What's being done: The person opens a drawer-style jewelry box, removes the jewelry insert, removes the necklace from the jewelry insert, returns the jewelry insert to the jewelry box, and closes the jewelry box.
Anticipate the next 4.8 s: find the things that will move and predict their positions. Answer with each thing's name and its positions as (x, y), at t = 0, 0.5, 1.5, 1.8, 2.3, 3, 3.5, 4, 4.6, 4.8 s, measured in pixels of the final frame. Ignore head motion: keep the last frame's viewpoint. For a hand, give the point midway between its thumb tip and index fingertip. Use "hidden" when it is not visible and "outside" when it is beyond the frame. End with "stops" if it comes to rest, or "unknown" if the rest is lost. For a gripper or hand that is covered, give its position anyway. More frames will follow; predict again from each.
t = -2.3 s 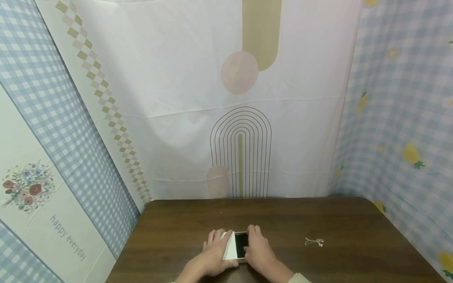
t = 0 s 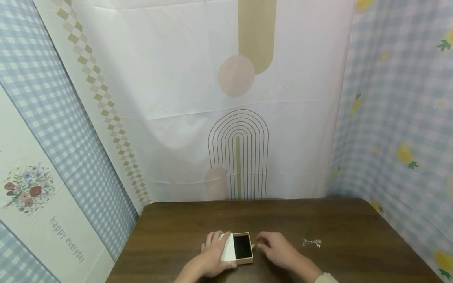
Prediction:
right hand: (258, 244) (253, 249) (249, 254) (248, 254) (247, 254) (245, 253) (242, 252) (243, 253) (252, 251) (252, 247)

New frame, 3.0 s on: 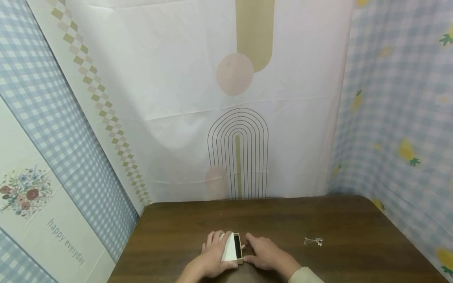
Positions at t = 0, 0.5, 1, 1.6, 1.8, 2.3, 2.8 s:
white jewelry box sleeve: (227, 248) (227, 248) (227, 247) (228, 247) (228, 245) (224, 230) (223, 229)
left hand: (236, 247) (236, 247) (236, 247) (236, 247) (236, 245) (231, 230) (229, 232)
right hand: (246, 252) (243, 252) (244, 252) (253, 250) (253, 246) (263, 239) (271, 239)

